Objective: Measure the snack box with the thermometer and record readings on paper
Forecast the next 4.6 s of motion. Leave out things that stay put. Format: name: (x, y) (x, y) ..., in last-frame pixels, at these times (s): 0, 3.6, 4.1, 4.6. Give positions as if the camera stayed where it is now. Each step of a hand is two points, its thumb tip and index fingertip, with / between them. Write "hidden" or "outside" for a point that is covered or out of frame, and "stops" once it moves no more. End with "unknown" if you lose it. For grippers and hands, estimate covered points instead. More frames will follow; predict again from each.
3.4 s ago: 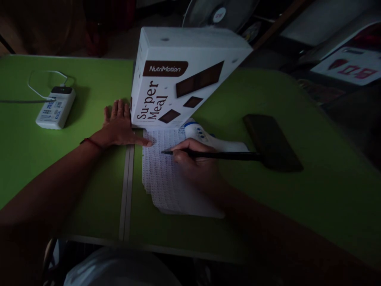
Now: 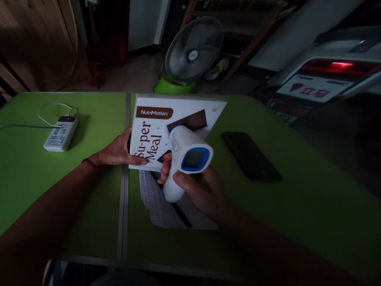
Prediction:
black pen: (180, 214) (180, 214) (170, 190) (190, 181)
right hand: (168, 173)/(167, 173) outside (165, 189)/(152, 183) (167, 168)/(173, 157)

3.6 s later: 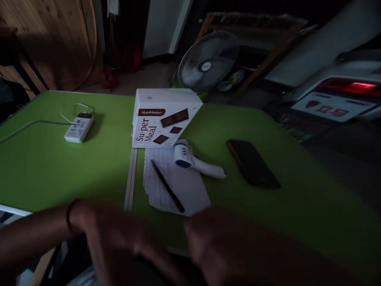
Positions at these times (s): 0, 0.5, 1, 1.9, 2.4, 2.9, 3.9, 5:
black pen: (167, 186) (174, 182) (192, 172) (202, 170) (190, 170) (191, 169) (182, 166) (149, 169)
left hand: outside (156, 178)/(159, 153) (157, 193)/(161, 160) (152, 172)/(153, 163) (141, 154)/(144, 156) (147, 160)/(144, 158) (149, 164)/(146, 156) (161, 168)/(139, 171)
right hand: (188, 270)/(202, 285) (170, 181)/(158, 176) (174, 160)/(179, 152) (170, 159)/(169, 159) (166, 163)/(166, 162) (168, 159)/(166, 157) (156, 160)/(157, 158) (167, 157)/(156, 153)

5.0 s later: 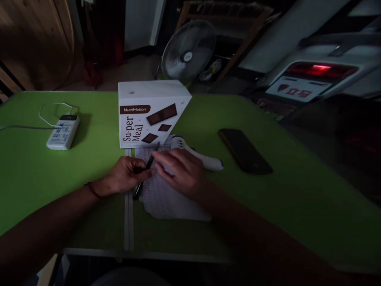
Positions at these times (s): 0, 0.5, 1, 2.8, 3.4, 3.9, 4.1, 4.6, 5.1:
black pen: (145, 173) (143, 167) (142, 166) hidden (189, 163) stops
black smartphone: (245, 151) (242, 146) (210, 137) (216, 143) stops
left hand: (157, 172)/(135, 177) (155, 168)/(131, 173) (154, 169)/(131, 173) (148, 159)/(136, 174) (145, 169)/(144, 159) (146, 173)/(147, 164) stops
right hand: (163, 158)/(151, 155) (229, 149)/(258, 148) (198, 140)/(212, 145) unknown

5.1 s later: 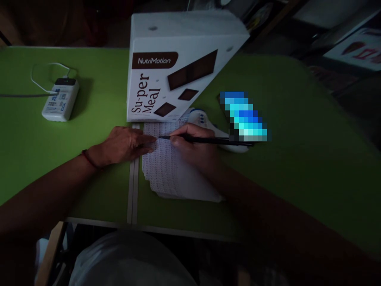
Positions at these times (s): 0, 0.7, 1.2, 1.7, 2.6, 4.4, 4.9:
black pen: (206, 141) (207, 140) (207, 139) (208, 139) (194, 132) (199, 133) (194, 134)
left hand: (151, 150)/(153, 141) (152, 150)/(154, 141) (152, 149)/(153, 141) (151, 149)/(153, 141) (198, 213)/(178, 215) (176, 234)/(210, 173) unknown
right hand: (171, 137)/(171, 139) (171, 137)/(171, 138) (172, 137)/(173, 139) (173, 136)/(173, 138) (163, 128)/(167, 134) (167, 134)/(168, 135) (170, 134)/(171, 138)

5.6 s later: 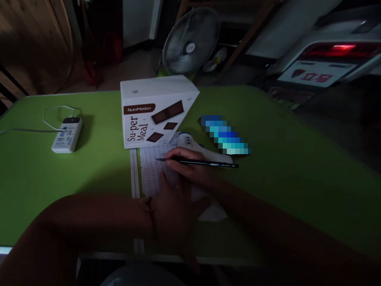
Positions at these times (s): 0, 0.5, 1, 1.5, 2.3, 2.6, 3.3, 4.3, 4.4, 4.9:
right hand: (166, 162)/(165, 161) (172, 159)/(174, 159) (170, 159)/(171, 160) stops

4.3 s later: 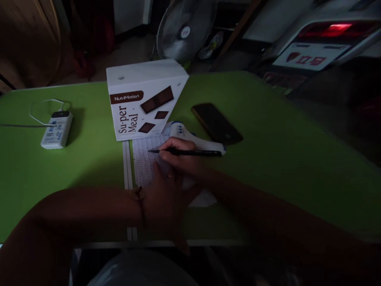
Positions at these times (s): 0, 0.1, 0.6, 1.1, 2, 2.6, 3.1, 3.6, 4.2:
left hand: (180, 244)/(201, 181) (180, 242)/(201, 182) (180, 248)/(203, 181) (182, 249)/(202, 181) (178, 242)/(203, 181) (184, 251)/(202, 181) (184, 247)/(202, 181) (184, 248)/(202, 181) (185, 252)/(203, 181)

